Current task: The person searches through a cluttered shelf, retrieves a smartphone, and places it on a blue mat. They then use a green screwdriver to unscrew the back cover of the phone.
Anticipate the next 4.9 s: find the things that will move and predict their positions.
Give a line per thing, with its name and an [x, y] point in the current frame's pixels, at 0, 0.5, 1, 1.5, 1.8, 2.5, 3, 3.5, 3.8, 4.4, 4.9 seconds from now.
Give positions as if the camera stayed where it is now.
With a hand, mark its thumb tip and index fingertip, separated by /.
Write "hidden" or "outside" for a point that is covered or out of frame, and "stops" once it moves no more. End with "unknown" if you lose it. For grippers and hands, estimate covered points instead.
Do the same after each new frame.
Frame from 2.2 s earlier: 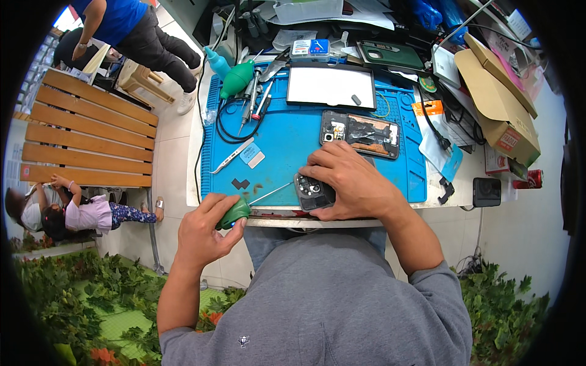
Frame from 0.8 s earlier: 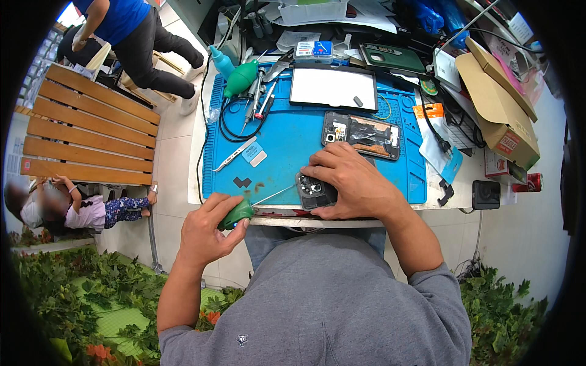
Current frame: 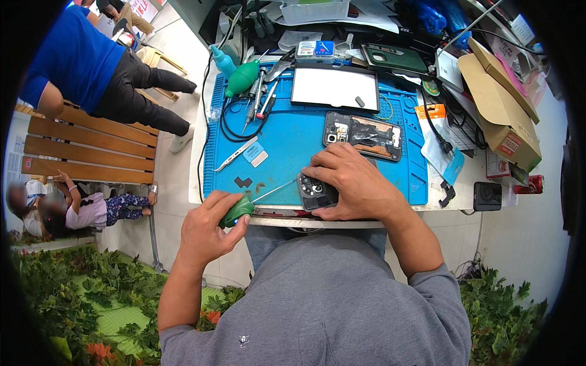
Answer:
green-handled screwdriver tool: [244, 207] [245, 205] [243, 201] [250, 197] [250, 194] [260, 185] [259, 181] [269, 207] [274, 236] [239, 223] [240, 209]
left hand: [243, 219]/[241, 198] [247, 215]/[242, 195] [246, 212]/[241, 192] [250, 209]/[248, 187] [251, 204]/[249, 183] [260, 196]/[259, 175] [260, 192]/[259, 170] [264, 221]/[269, 193] [262, 249]/[278, 223] [230, 237]/[238, 210] [238, 221]/[238, 197]
right hand: [318, 212]/[307, 173] [319, 211]/[307, 169] [319, 212]/[305, 163] [326, 217]/[328, 188] [326, 214]/[328, 189] [324, 213]/[327, 190] [322, 213]/[326, 191] [332, 217]/[337, 198] [344, 254]/[353, 252] [409, 199]/[417, 209] [419, 196]/[426, 174]

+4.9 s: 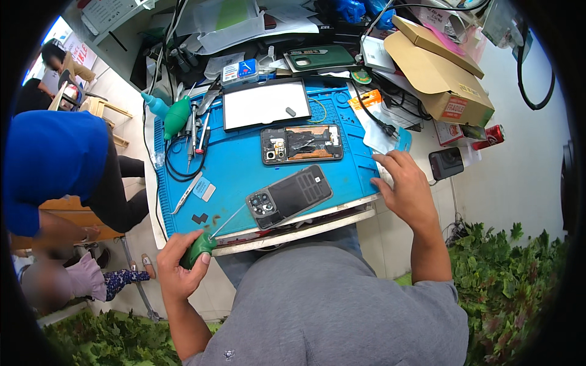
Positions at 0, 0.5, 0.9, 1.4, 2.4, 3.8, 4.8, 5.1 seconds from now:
green-handled screwdriver tool: [204, 244] [217, 241] [215, 249] [238, 231] [238, 228] [239, 241] stops
dark gray phone back cover: [289, 197] [290, 196] [278, 207] [260, 206] [259, 206] [255, 207] stops
left hand: [206, 256]/[199, 233] [218, 253]/[212, 231] [216, 260]/[209, 239] [242, 242]/[231, 221] [244, 238]/[231, 217] [243, 250]/[231, 232] stops
right hand: [373, 185]/[373, 162] [322, 208]/[301, 168] [310, 217]/[293, 181] [296, 230]/[297, 187] [293, 224]/[297, 190] [282, 230]/[291, 191] [286, 231]/[287, 202] [286, 230]/[287, 202]

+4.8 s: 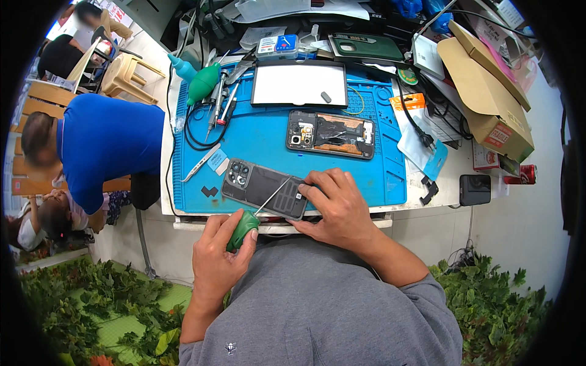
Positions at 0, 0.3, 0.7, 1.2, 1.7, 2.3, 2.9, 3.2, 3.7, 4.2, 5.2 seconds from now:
left hand: [251, 234]/[241, 213] [251, 233]/[241, 212] [254, 233]/[244, 212] [255, 235]/[244, 213] [256, 236]/[245, 214] [254, 236]/[242, 215] [251, 235]/[237, 214] [258, 237]/[246, 216] [258, 237]/[244, 216] [252, 236]/[241, 215] [262, 237]/[250, 216]

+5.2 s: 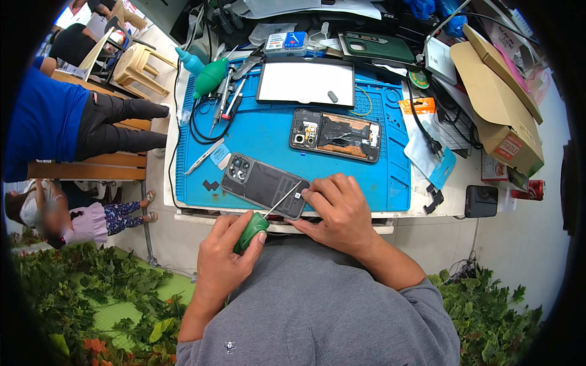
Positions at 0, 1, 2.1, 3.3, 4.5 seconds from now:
green-handled screwdriver tool: [256, 225] [245, 220] [243, 219] [249, 221] [251, 222]
left hand: [260, 235]/[249, 213] [249, 230]/[238, 209] [248, 229]/[236, 208] [250, 231]/[240, 210] [255, 233]/[244, 212]

